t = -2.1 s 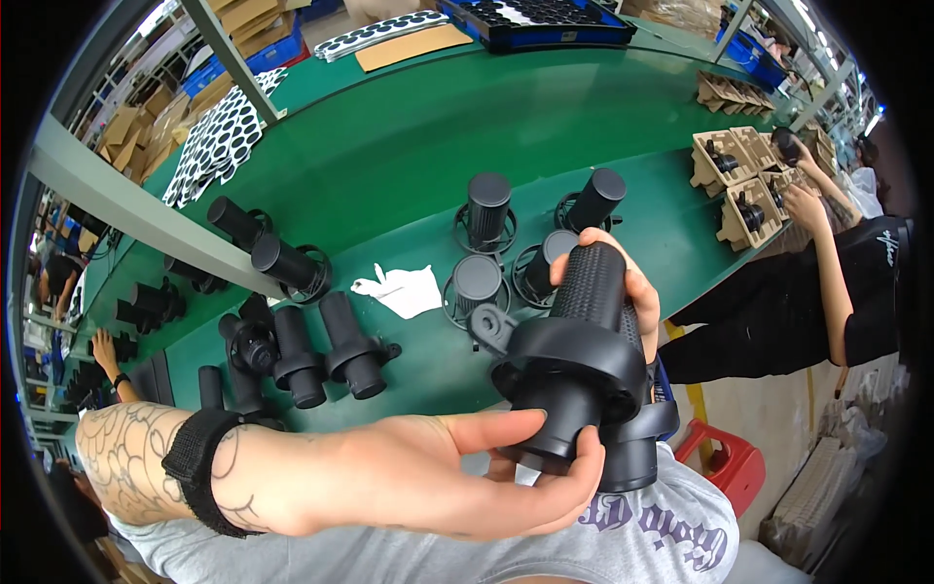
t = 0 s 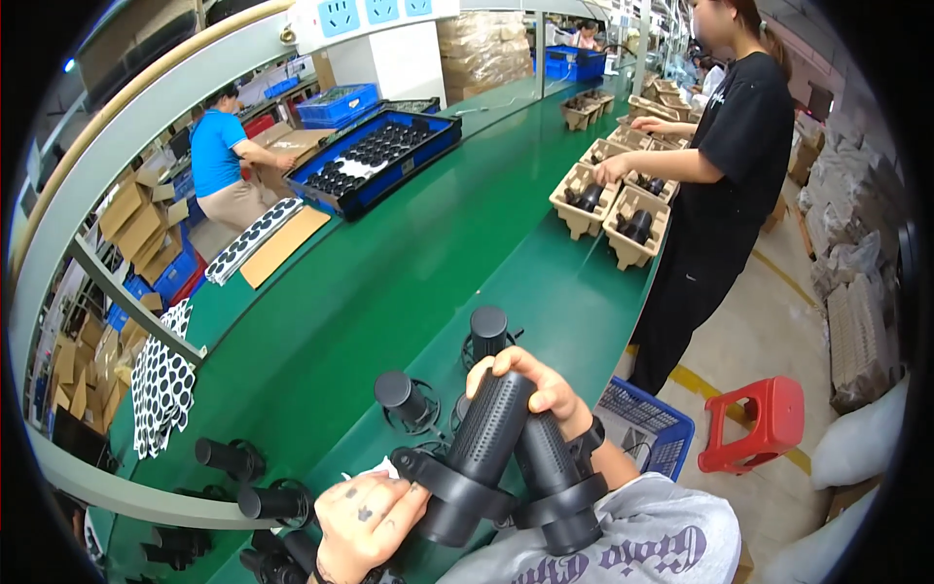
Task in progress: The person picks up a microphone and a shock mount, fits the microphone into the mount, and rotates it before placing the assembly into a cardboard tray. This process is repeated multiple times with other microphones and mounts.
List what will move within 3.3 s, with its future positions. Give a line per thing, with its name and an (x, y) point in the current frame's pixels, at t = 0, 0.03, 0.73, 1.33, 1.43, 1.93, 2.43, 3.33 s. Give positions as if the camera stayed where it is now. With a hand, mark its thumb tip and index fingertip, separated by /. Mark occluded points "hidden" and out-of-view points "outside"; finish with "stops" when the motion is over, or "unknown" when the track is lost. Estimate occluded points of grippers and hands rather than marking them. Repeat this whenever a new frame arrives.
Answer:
black microphone with shock mount: (476, 456) (476, 456) (534, 449) (522, 445) (514, 435) (516, 434) (493, 448) (520, 530)
black microphone with shock mount: (555, 482) (555, 483) (602, 494) (591, 494) (588, 491) (589, 494) (575, 499) (554, 513)
left hand: (420, 500)/(415, 493) (418, 498)/(414, 490) (464, 495)/(464, 477) (537, 520)/(466, 476) (513, 516)/(469, 477) (487, 509)/(530, 504) (514, 523)/(477, 505) outside/(514, 573)
right hand: (538, 403)/(492, 368) (539, 403)/(494, 367) (572, 376)/(539, 332) (573, 368)/(534, 314) (577, 362)/(528, 309) (572, 356)/(503, 321) (534, 350)/(462, 348) (548, 523)/(468, 522)

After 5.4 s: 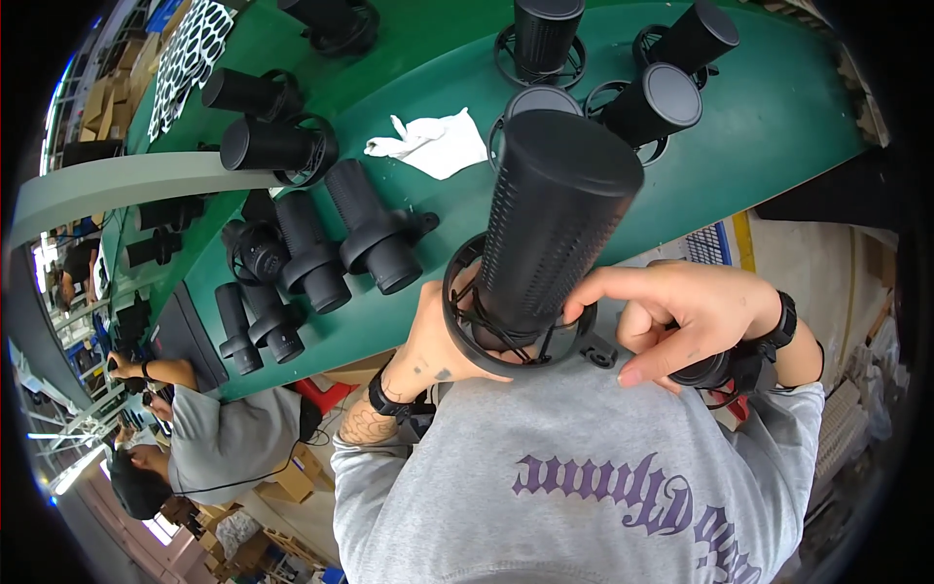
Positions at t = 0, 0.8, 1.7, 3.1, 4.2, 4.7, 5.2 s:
black microphone with shock mount: (537, 241) (442, 229) (321, 222) (609, 270) (698, 345) (719, 175) (730, 152)
black microphone with shock mount: (708, 372) (751, 284) (490, 324) (462, 318) (462, 318) (500, 269) (438, 261)
left hand: (519, 366)/(509, 263) (449, 329)/(457, 268) (427, 343)/(347, 247) (538, 372)/(628, 412) (518, 457)/(573, 476) (462, 292)/(458, 274) (435, 321)/(390, 322)
right hand: (632, 385)/(564, 315) (881, 244)/(850, 152) (484, 340)/(469, 329) (696, 31)/(569, 1) (825, 174)/(786, 154) (750, 152)/(752, 137) (608, 371)/(605, 192)

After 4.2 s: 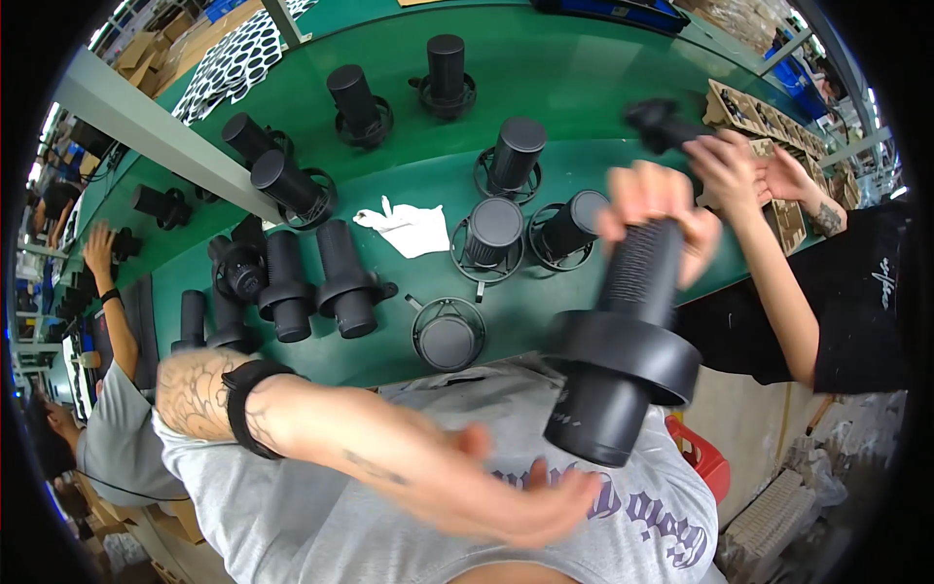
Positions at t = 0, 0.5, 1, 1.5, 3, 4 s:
black microphone with shock mount: (625, 339) (640, 259) (640, 225) (640, 225) hidden hidden
black microphone with shock mount: (447, 336) (456, 338) (423, 301) (476, 307) (534, 334) (564, 330)
left hand: (489, 441)/(538, 454) (422, 349)/(418, 337) (410, 350)/(374, 340) (451, 356)/(380, 271) (471, 401)/(515, 428) (539, 439)/(538, 442)
right hand: (704, 228)/(675, 221) (666, 246)/(668, 234) (557, 379)/(560, 255) (574, 271)/(532, 205) (593, 236)/(562, 231) (598, 226)/(550, 219)

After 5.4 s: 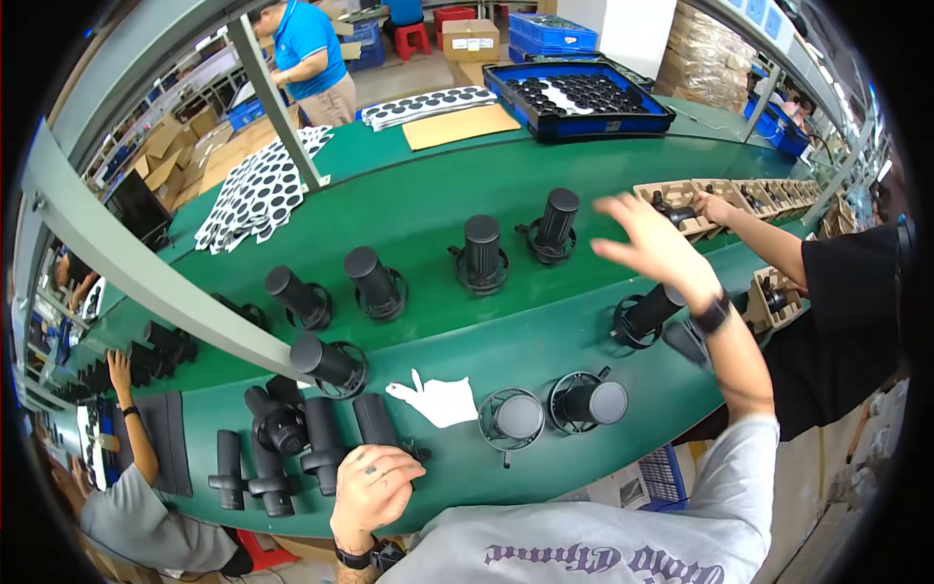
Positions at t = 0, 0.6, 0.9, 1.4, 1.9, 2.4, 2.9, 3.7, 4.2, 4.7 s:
black microphone with shock mount: (482, 255) (482, 255) (500, 253) (719, 234) (652, 478) (633, 486) (597, 476) (578, 468) (592, 473) (616, 497)
black microphone with shock mount: (555, 226) (558, 258) (530, 287) (685, 356) (649, 521) (649, 523) (640, 512) (622, 501) (621, 528) (644, 540)
left hand: (404, 479)/(419, 473) (358, 494)/(367, 489) (370, 498)/(382, 493) (318, 464)/(303, 434) (592, 540)/(615, 484) (575, 554)/(590, 520) (559, 537)/(545, 469) (535, 514)/(513, 438) (495, 502)/(548, 538) (519, 541)/(565, 558)
right hand: (602, 249)/(601, 208) (521, 238)/(470, 203) (490, 240)/(460, 228) (701, 268)/(715, 181) (702, 451)/(707, 388) (699, 430)/(671, 365) (695, 401)/(634, 375) (667, 370)/(614, 384) (688, 389)/(632, 359) (700, 418)/(645, 360)

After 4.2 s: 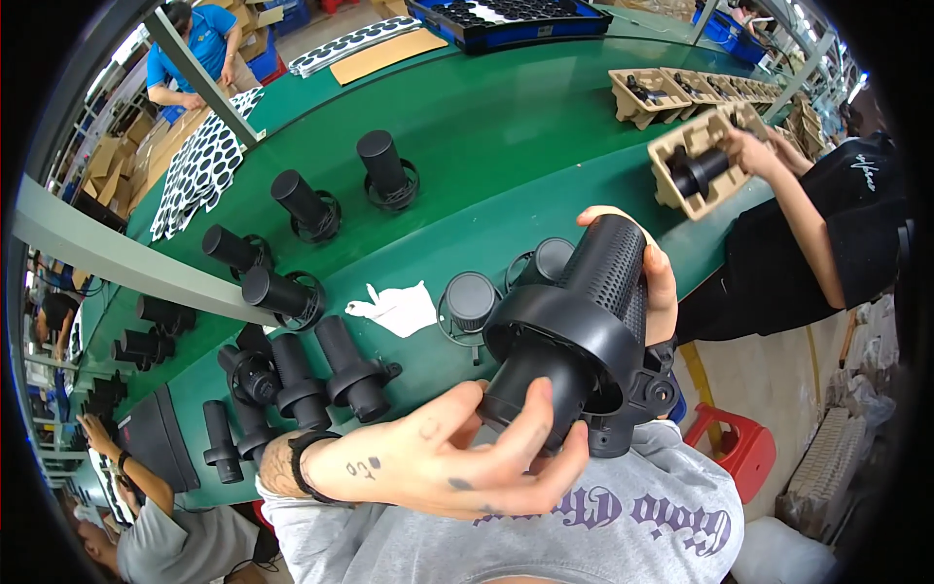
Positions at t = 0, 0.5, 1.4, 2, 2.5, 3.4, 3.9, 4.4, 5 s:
black microphone with shock mount: (569, 330) (603, 353) (628, 371) (683, 272) (628, 241) (618, 234) stops
black microphone with shock mount: (625, 409) (654, 421) (596, 348) (697, 340) (658, 288) (556, 302) (544, 306) (659, 324) (649, 325)
cardboard tray holding a microphone: (698, 164) (698, 164) (698, 164) (698, 164) (698, 164) (698, 164) (698, 164) (534, 114) (533, 115)
left hand: (474, 399)/(543, 431) (512, 440)/(569, 455) (536, 465)/(554, 473) (403, 440)/(420, 434) (425, 415)/(448, 404) (521, 372)/(503, 312) (505, 386)/(517, 370) (528, 134)/(514, 136) (510, 113)/(513, 127)
right hand: (662, 239)/(593, 218) (684, 272)/(609, 219) (672, 293)/(660, 225) (720, 311)/(731, 256) (643, 253)/(642, 207) (629, 229)/(618, 228) (610, 231)/(588, 229) (674, 326)/(670, 314) (672, 289)/(669, 288)

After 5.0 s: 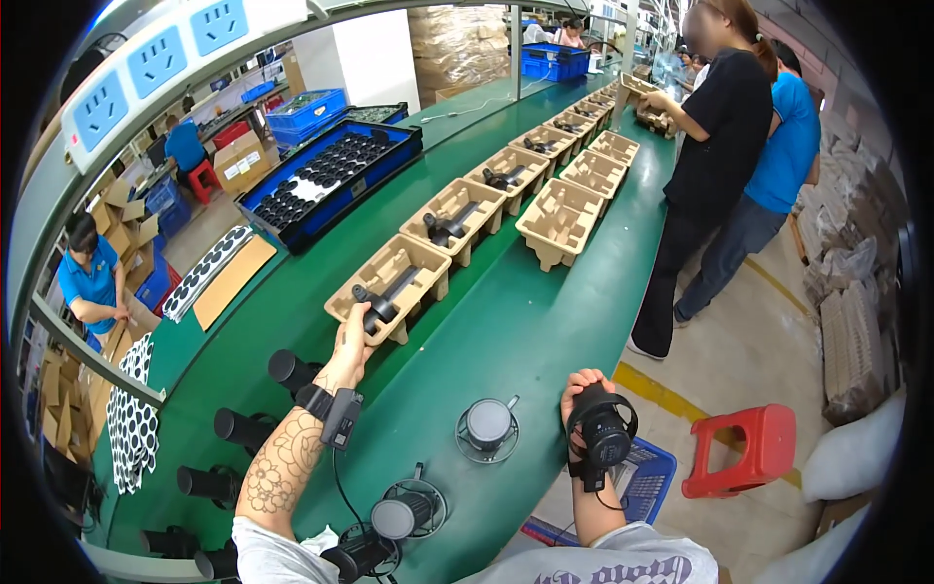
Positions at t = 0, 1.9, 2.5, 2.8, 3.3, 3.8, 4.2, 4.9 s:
black microphone with shock mount: (601, 426) (602, 433) (605, 428) (600, 424) (599, 384) (601, 463) outside outside
cardboard tray holding a microphone: (388, 289) (450, 224) (486, 209) stops
left hand: (365, 300)/(377, 307) (410, 235)/(426, 255) (468, 223)/(454, 237) (477, 224)/(441, 227) (460, 142)/(452, 152) outside outside outside
right hand: (607, 378)/(603, 381) (599, 378)/(594, 378) (601, 372)/(596, 372) (599, 369)/(594, 369) (610, 357)/(599, 348) (641, 347)/(622, 350) (474, 477)/(450, 478) (380, 488)/(353, 502)

